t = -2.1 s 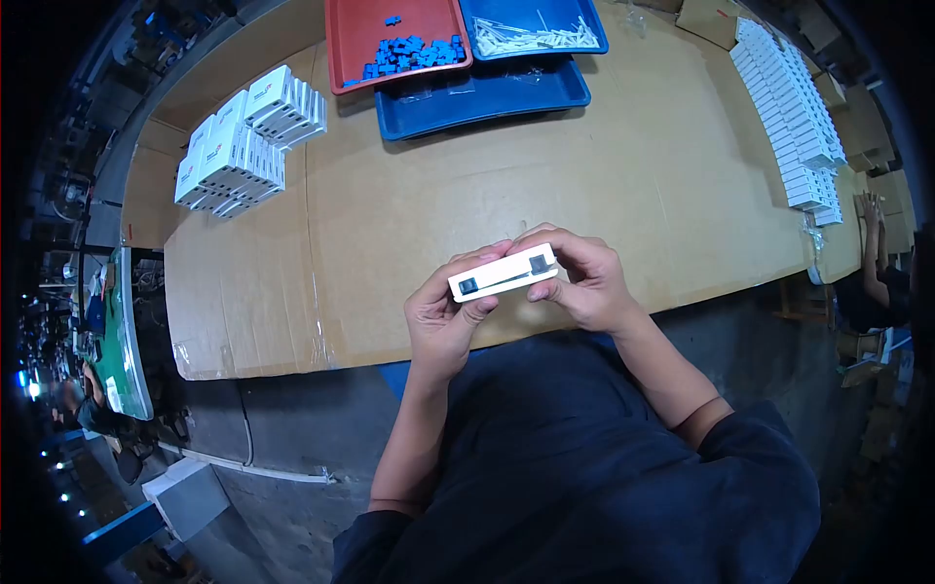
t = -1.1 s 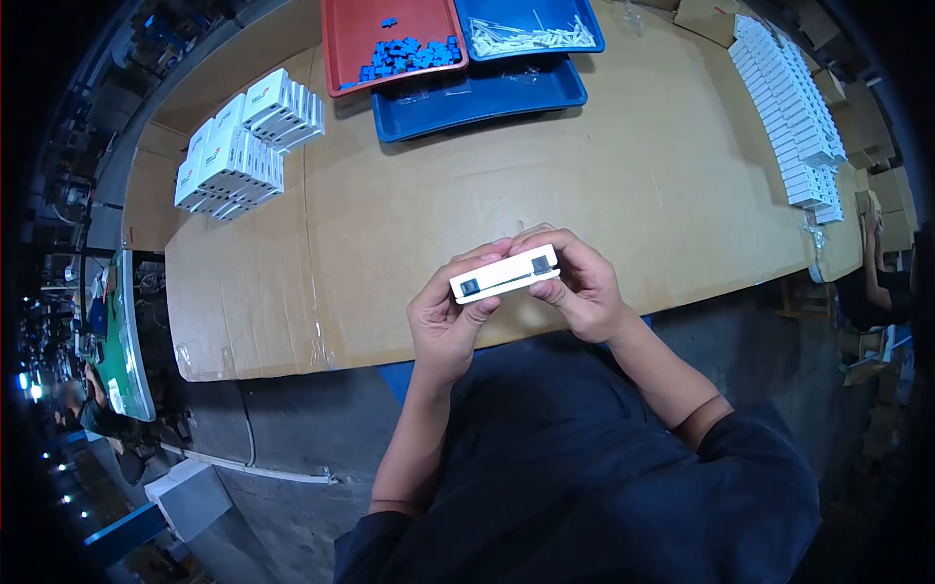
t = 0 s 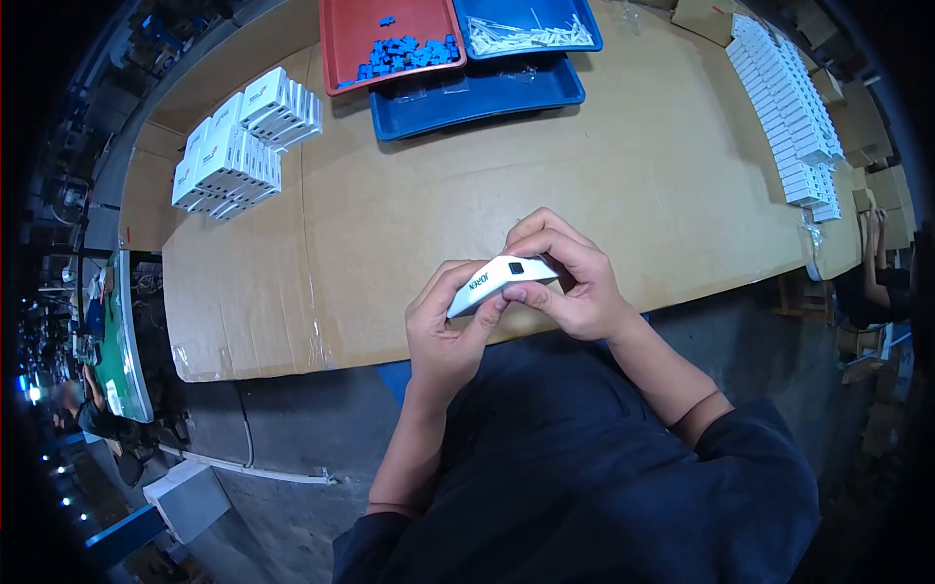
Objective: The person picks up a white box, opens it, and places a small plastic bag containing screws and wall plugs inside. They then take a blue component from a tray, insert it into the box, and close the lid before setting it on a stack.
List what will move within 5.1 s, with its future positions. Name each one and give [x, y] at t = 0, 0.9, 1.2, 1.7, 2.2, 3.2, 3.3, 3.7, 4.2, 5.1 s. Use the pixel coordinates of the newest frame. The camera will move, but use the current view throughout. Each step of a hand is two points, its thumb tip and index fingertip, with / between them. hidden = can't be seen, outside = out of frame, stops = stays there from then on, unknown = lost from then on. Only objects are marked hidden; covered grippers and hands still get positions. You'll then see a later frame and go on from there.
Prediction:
white rectangular box: [497, 280] [490, 237] [560, 247] [709, 272] [833, 234] hidden hidden hidden hidden hidden
left hand: [504, 297]/[491, 269] [494, 277]/[469, 232] [537, 311]/[522, 263] [574, 308]/[578, 280] [608, 270]/[610, 255] [635, 273]/[626, 215] unknown
right hand: [510, 296]/[502, 257] [506, 254]/[509, 198] [545, 261]/[533, 217] [732, 256]/[710, 257] [840, 246]/[836, 238] [832, 174]/[827, 180] [833, 176]/[828, 184] [850, 189]/[847, 188] [654, 245]/[671, 204] [553, 300]/[545, 279]

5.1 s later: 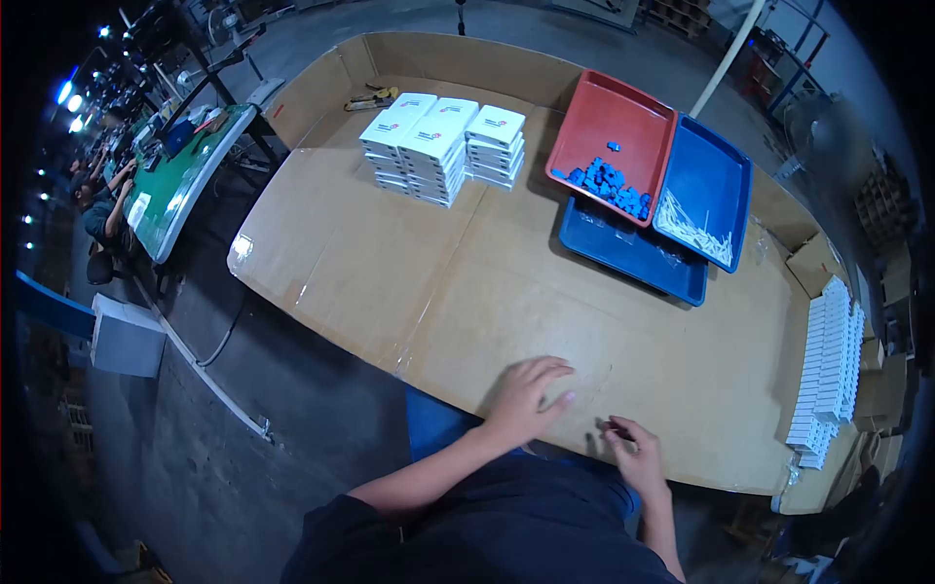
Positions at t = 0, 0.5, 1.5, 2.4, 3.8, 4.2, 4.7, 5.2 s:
white rectangular box: [413, 105] [413, 105] [416, 89] [598, 334] [621, 408] [609, 403] [597, 401] [596, 400]
left hand: [571, 398]/[572, 377] [444, 335]/[431, 317] [435, 328]/[424, 318] [596, 388]/[579, 302] [613, 380]/[634, 385] [598, 378]/[615, 379] [590, 380]/[608, 378] [601, 409]/[587, 348]
right hand: [610, 435]/[612, 418] [584, 181]/[586, 172] [413, 83]/[424, 83] [609, 321]/[612, 282] [606, 439]/[630, 382] [598, 433]/[617, 379] [602, 438]/[608, 377] [616, 435]/[628, 373]

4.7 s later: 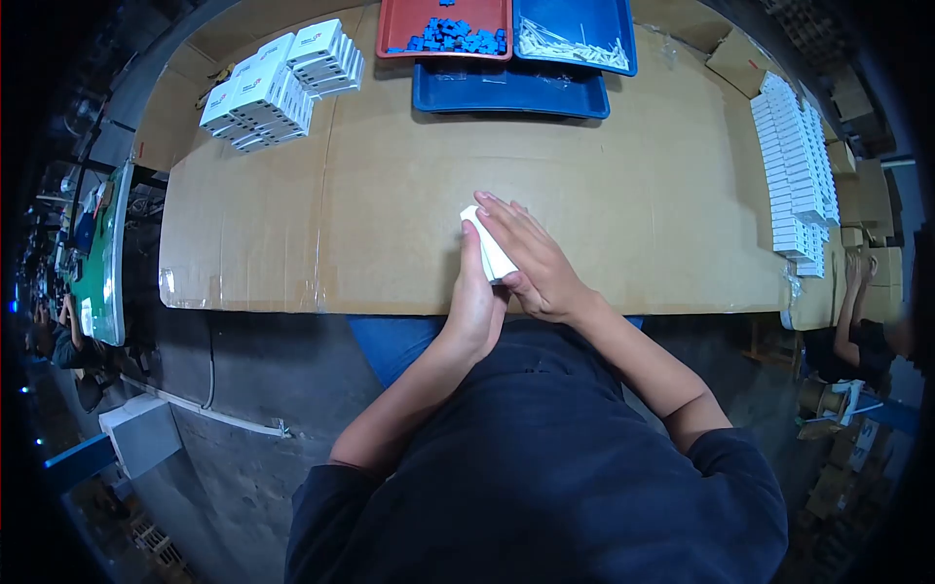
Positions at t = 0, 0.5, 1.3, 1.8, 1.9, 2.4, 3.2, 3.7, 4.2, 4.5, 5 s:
white rectangular box: [489, 245] [479, 244] [490, 209] [499, 185] [498, 184] [490, 180] [474, 157] [468, 155] [465, 156] [465, 162] [465, 170]
left hand: [468, 224]/[506, 218] [479, 250]/[448, 192] [463, 185]/[504, 184] [479, 161]/[512, 172] [479, 161]/[510, 172] [469, 162]/[500, 172] [473, 156]/[460, 126] [464, 155]/[444, 123] [487, 171]/[441, 123] [489, 178]/[444, 128] [459, 182]/[450, 134]
right hand: [503, 285]/[485, 213] [508, 275]/[499, 198] [484, 253]/[487, 173] [491, 213]/[501, 154] [492, 211]/[500, 153] [497, 199]/[491, 151] [489, 185]/[487, 145] [498, 167]/[480, 141] [471, 175]/[470, 148] stops

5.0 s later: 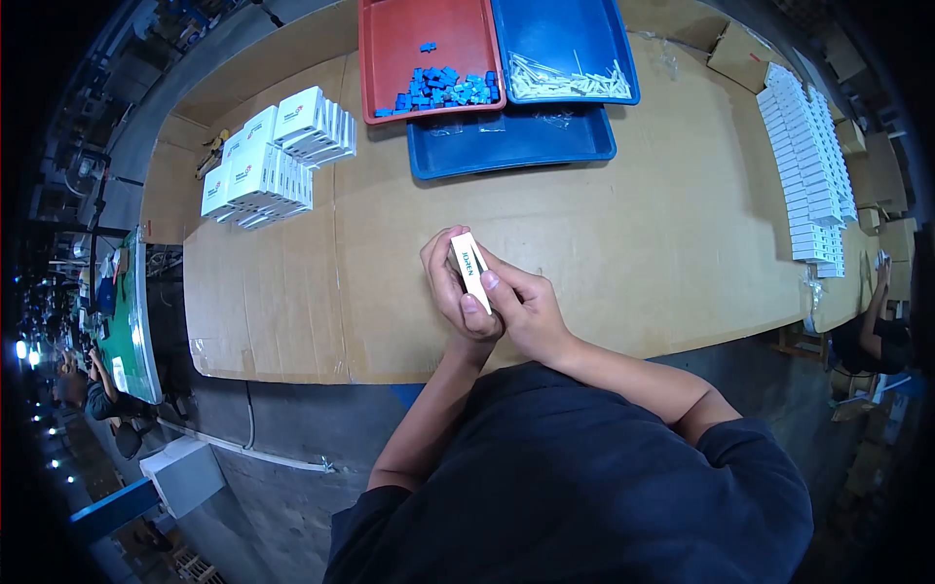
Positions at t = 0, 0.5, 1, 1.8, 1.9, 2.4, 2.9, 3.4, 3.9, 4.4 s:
white rectangular box: [472, 272] [466, 284] [465, 256] [519, 287] [518, 281] [488, 257] stops
left hand: [467, 296]/[452, 229] [464, 305]/[450, 240] [452, 277]/[445, 218] [482, 254]/[531, 244] [478, 250]/[526, 239] [459, 249]/[488, 232] [479, 250]/[501, 246] [471, 252]/[492, 249] [493, 264]/[460, 219] [449, 253]/[466, 212]
right hand: [483, 278]/[472, 245] [483, 287]/[468, 258] [489, 285]/[484, 239] [523, 331]/[512, 253] [524, 325]/[512, 243] [524, 276]/[509, 231] [511, 284]/[505, 243] [508, 280]/[498, 245] [510, 250]/[495, 236] [501, 283]/[492, 236]

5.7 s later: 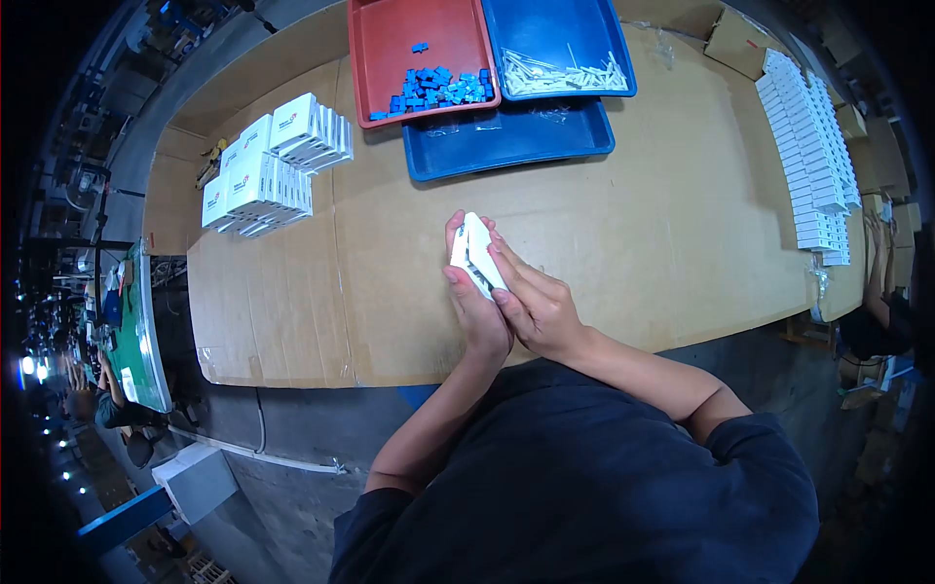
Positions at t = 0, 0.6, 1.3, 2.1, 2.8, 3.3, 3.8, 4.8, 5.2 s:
white rectangular box: [476, 257] [488, 250] [482, 283] [505, 274] [507, 284] [512, 239] [486, 239] [483, 249] [480, 245]
left hand: [435, 270]/[464, 214] [508, 278]/[459, 205] [474, 310]/[464, 234] [467, 253]/[512, 237] [468, 254]/[522, 236] [530, 272]/[488, 210] [474, 240]/[497, 229] [475, 248]/[500, 252] [471, 243]/[487, 230]
right hand: [495, 294]/[492, 248] [500, 259]/[490, 227] [496, 290]/[481, 247] [507, 323]/[496, 238] [501, 337]/[493, 249] [556, 225]/[501, 206] [510, 277]/[500, 231] [510, 275]/[499, 243] [516, 252]/[498, 241]

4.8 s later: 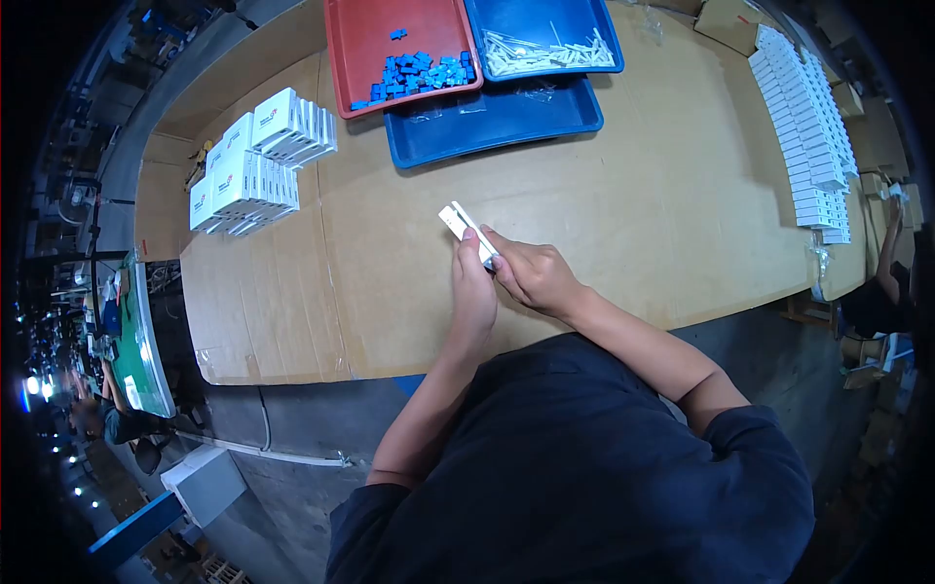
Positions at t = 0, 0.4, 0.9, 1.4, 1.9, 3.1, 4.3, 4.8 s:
white rectangular box: [469, 234] [465, 230] [487, 227] [471, 229] [473, 238] [479, 258] [507, 273] [504, 237]
left hand: [461, 233]/[487, 236] [455, 228]/[473, 215] [500, 254]/[447, 187] [447, 247]/[446, 187] [457, 254]/[447, 191] [477, 286]/[460, 212] [458, 245]/[516, 226] [505, 248]/[511, 219]
right hand: [497, 259]/[485, 227] [501, 235]/[484, 225] [499, 239]/[490, 203] [490, 271]/[486, 222] [498, 272]/[488, 228] [491, 265]/[483, 222] [506, 321]/[487, 244] [518, 239]/[496, 197]

